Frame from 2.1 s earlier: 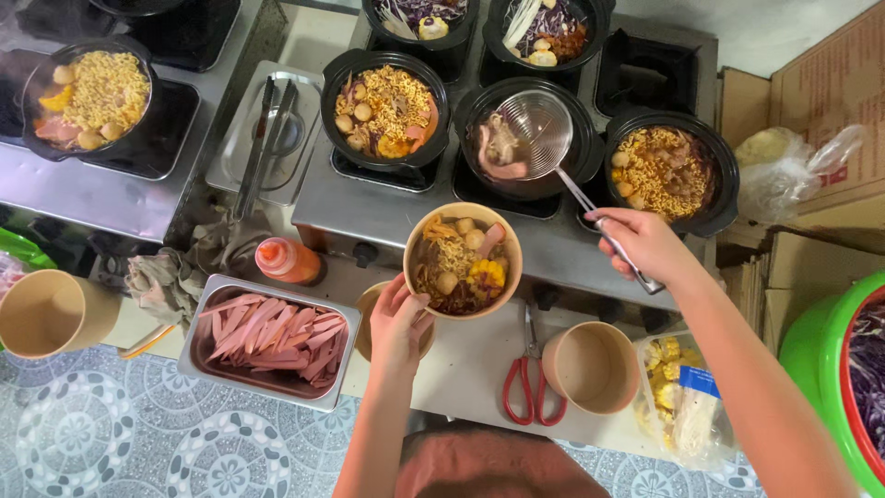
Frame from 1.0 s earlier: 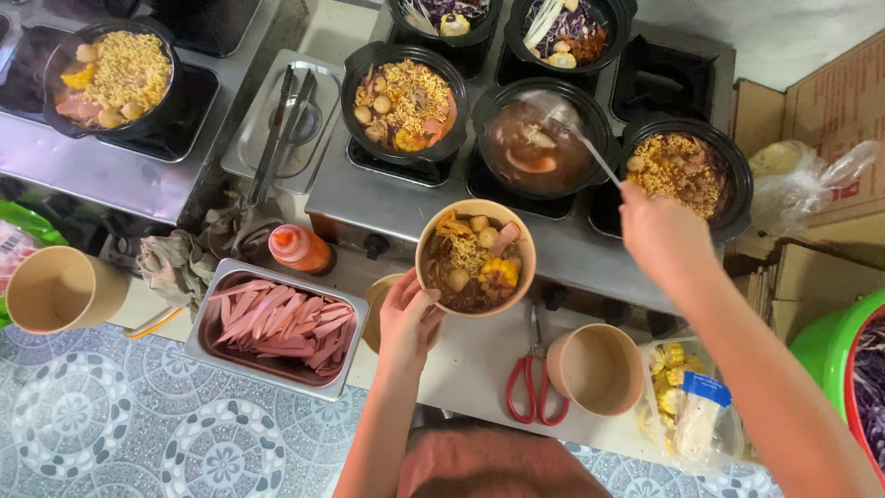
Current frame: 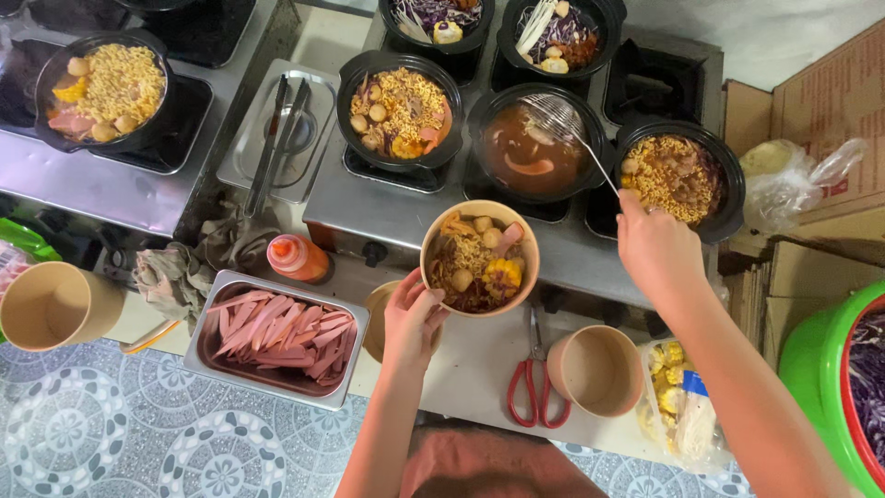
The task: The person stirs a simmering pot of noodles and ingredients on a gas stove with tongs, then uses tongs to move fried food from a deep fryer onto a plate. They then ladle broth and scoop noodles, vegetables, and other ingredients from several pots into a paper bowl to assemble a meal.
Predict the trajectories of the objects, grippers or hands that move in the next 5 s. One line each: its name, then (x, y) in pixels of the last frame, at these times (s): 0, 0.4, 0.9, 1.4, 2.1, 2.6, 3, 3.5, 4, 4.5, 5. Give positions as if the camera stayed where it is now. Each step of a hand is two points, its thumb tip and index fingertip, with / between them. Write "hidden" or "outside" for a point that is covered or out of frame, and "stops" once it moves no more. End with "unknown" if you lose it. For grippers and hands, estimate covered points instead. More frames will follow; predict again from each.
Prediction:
paper bowl of noodles and toppings: (480, 259) (481, 257) (484, 258) (488, 254) (473, 253) (459, 255) (462, 248) (471, 222) (483, 199) (497, 174) (500, 167)
wire skimmer ladle: (585, 145) (570, 147) (577, 148) (558, 161) (597, 136) (555, 172) (554, 183) (590, 170) (626, 149) (649, 142) (678, 141)
left hand: (435, 292)/(426, 268) (437, 290)/(429, 266) (439, 293)/(430, 268) (443, 287)/(435, 265) (431, 288)/(423, 263) (418, 293)/(406, 270) (421, 281)/(411, 260) (433, 253)/(415, 237) (449, 228)/(424, 216) (471, 198)/(430, 195) (479, 187)/(431, 191)
right hand: (621, 219)/(627, 196) (603, 221)/(609, 210) (618, 224)/(621, 206) (612, 232)/(602, 196) (661, 185)/(653, 174) (609, 213)/(593, 213) (609, 234)/(587, 230) (653, 235)/(625, 227) (705, 230)/(673, 220) (776, 251)/(717, 237) (826, 266)/(753, 246)

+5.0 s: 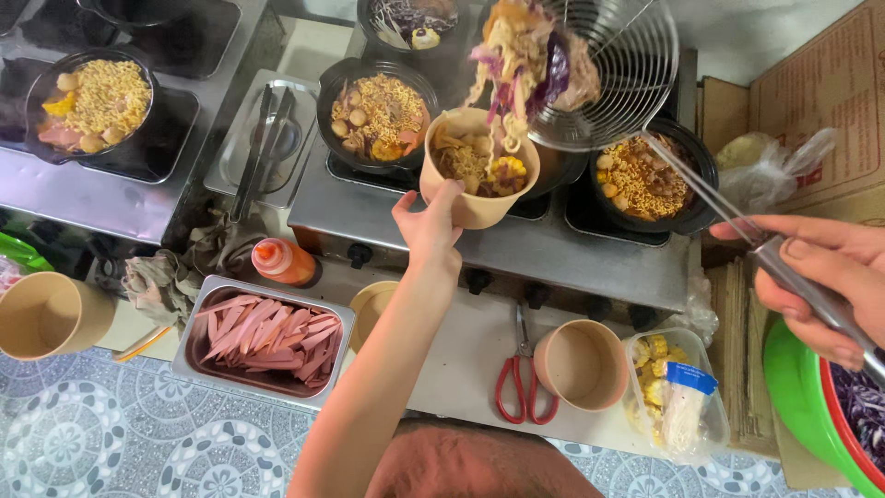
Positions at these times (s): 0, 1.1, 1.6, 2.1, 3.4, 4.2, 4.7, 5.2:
paper bowl of noodles and toppings: (478, 166) (516, 198) (480, 196) (481, 202) (474, 224) (446, 273) (454, 273) (449, 263)
wire skimmer ladle: (644, 134) (631, 153) (583, 169) (548, 179) (620, 125) (543, 171) (573, 132) (535, 172)
left hand: (458, 185)/(414, 192) (470, 228)/(434, 212) (417, 205)/(414, 193) (416, 195)/(416, 192) (415, 229)/(399, 220) (387, 286)/(375, 271) (396, 282)/(383, 268) (394, 278)/(380, 267)
right hand: (789, 249)/(720, 233) (721, 288)/(717, 243) (642, 239)/(625, 225) (621, 227)/(593, 218) (692, 226)/(671, 197) (604, 229)/(596, 201) (633, 170)/(619, 159) (590, 210)/(572, 206)

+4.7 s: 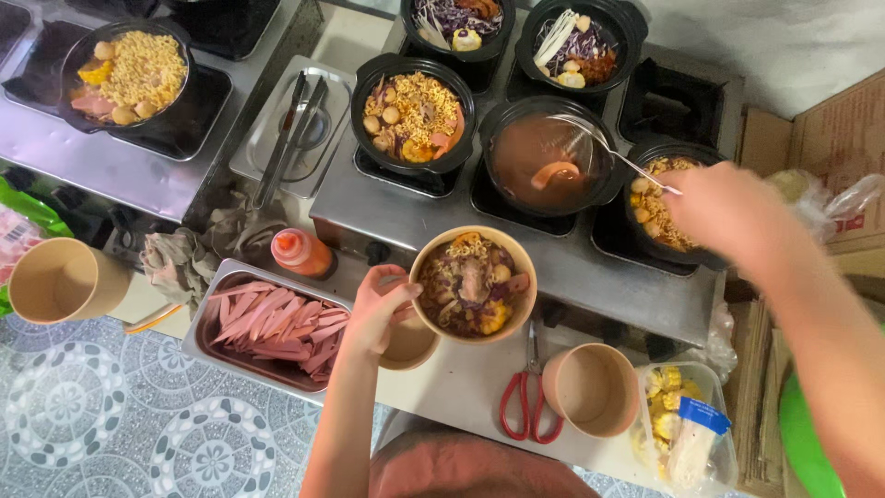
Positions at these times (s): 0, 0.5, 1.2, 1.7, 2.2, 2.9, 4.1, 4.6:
paper bowl of noodles and toppings: (473, 284) (465, 274) (487, 242) (476, 255) (472, 261) (489, 237) (510, 214) (473, 235)
wire skimmer ladle: (613, 152) (566, 188) (633, 172) (618, 181) (557, 195) (611, 188) (593, 217) (605, 177)
left hand: (414, 288)/(401, 270) (412, 283)/(398, 269) (443, 254)/(421, 245) (431, 270)/(413, 258) (427, 277)/(409, 263) (445, 254)/(421, 241) (467, 242)/(444, 232) (425, 267)/(407, 257)
right hand: (673, 198)/(658, 185) (620, 234)/(601, 227) (689, 253)/(665, 238) (639, 247)/(634, 236) (590, 248)/(577, 245) (659, 272)/(635, 257) (655, 341)/(654, 296) (644, 237)/(638, 217)

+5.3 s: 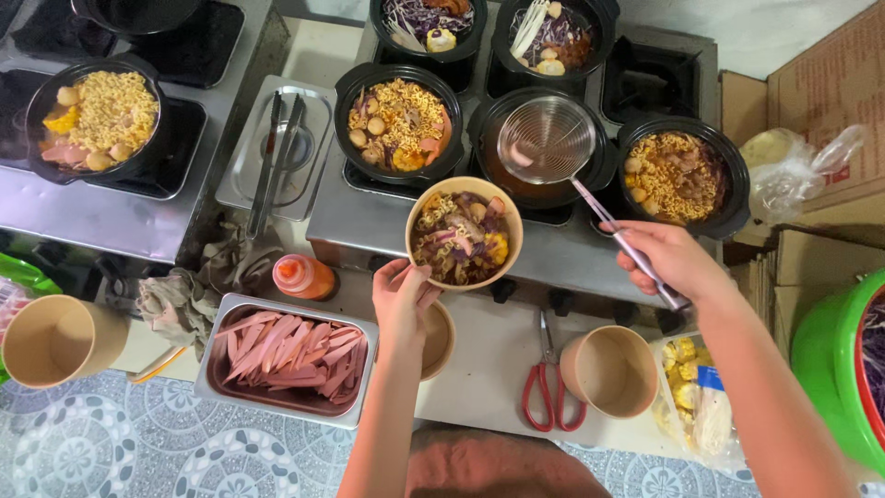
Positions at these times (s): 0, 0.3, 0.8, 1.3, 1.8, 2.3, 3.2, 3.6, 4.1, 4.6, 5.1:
paper bowl of noodles and toppings: (463, 232) (482, 227) (505, 291) (517, 374) (497, 368) stops
wire skimmer ladle: (573, 178) (605, 184) (582, 296) (648, 348) (729, 383) hidden hidden hidden hidden hidden hidden
metal tongs: (275, 160) (275, 160) (275, 160) (275, 160) (275, 160) (275, 160) (275, 160) (292, 144) (494, 381) (550, 407) (551, 395)
left hand: (423, 268)/(404, 261) (441, 260)/(421, 252) (455, 307)/(439, 291) (471, 388)/(452, 377) (459, 370)/(440, 367) (447, 368)/(445, 362) (255, 304)/(261, 306) (273, 351)/(277, 347) (406, 411)/(410, 409) (460, 412)/(464, 411) (469, 415)/(472, 413)
right hand: (625, 234)/(602, 227) (669, 285)/(650, 262) (644, 417)/(642, 378) (659, 456)/(644, 424) (730, 479)/(721, 452) (881, 391)/outside (250, 238)/(260, 207) (287, 178)/(305, 177) (504, 428)/(519, 402) (582, 445)/(582, 419) (582, 444)/(587, 417)

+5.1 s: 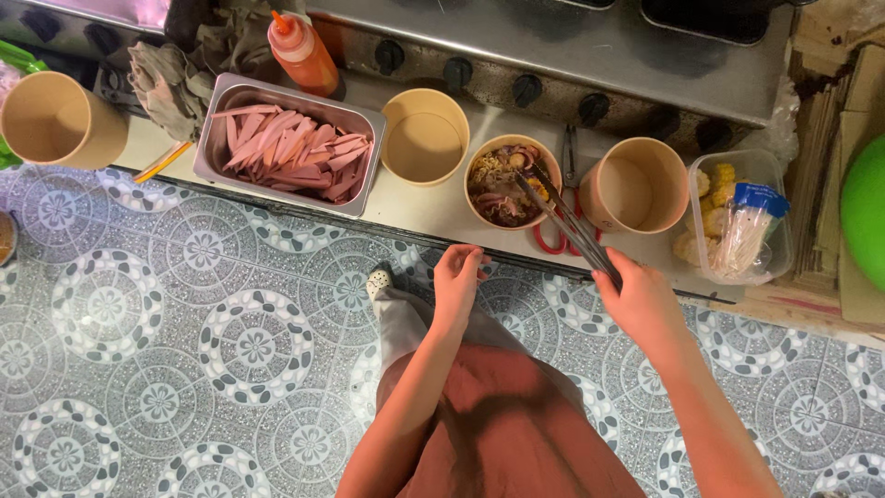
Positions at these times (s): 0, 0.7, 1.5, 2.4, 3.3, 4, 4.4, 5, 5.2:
metal tongs: (568, 223) (580, 222) (560, 212) (576, 211) (340, 85) outside outside stops
left hand: (477, 251)/(481, 251) (469, 254)/(474, 255) (464, 254)/(468, 254) (476, 257)/(480, 259) (307, 163)/(334, 160) (244, 79)/(267, 83) (419, 143)/(431, 149) (761, 276)/(761, 270) (599, 193)/(597, 186)
right hand: (596, 272)/(605, 249) (607, 268)/(614, 242) (588, 259)/(592, 238) (605, 262)/(611, 236) (361, 141)/(359, 129) outside (435, 111)/(432, 81) outside outside

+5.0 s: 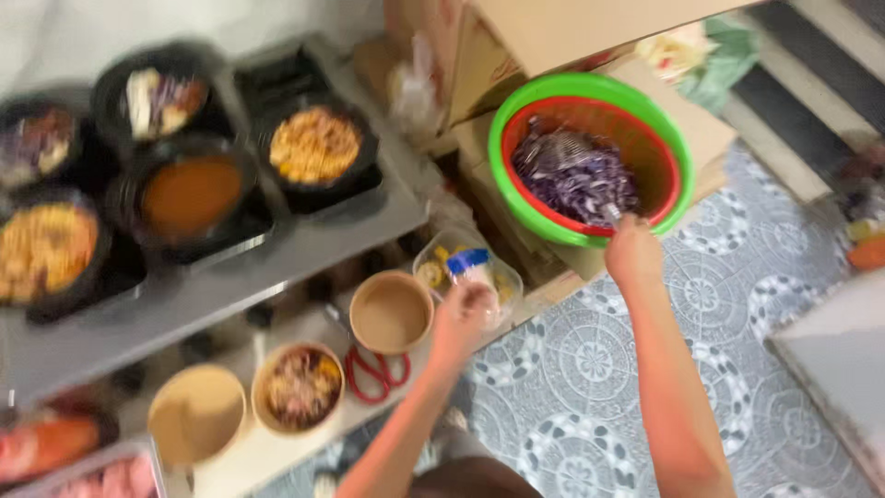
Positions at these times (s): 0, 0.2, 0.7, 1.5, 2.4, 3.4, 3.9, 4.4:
wire skimmer ladle: (592, 185) (555, 130) (12, 203) outside outside outside outside outside
empty paper bowl: (196, 414) (196, 414) (196, 414) (200, 394) (176, 364) (0, 380) outside outside
left hand: (481, 299)/(482, 293) (346, 329)/(344, 324) (200, 419)/(216, 423) (244, 403)/(253, 406) (201, 397)/(219, 386) (69, 413)/(53, 421) (56, 405)/(42, 410) (59, 399)/(51, 402)
right hand: (620, 229)/(624, 220) (586, 229)/(590, 223) (231, 226)/(226, 210) (161, 204)/(174, 197) (159, 197)/(135, 175) (151, 200)/(126, 182) (152, 205)/(120, 182) (155, 213)/(123, 192)

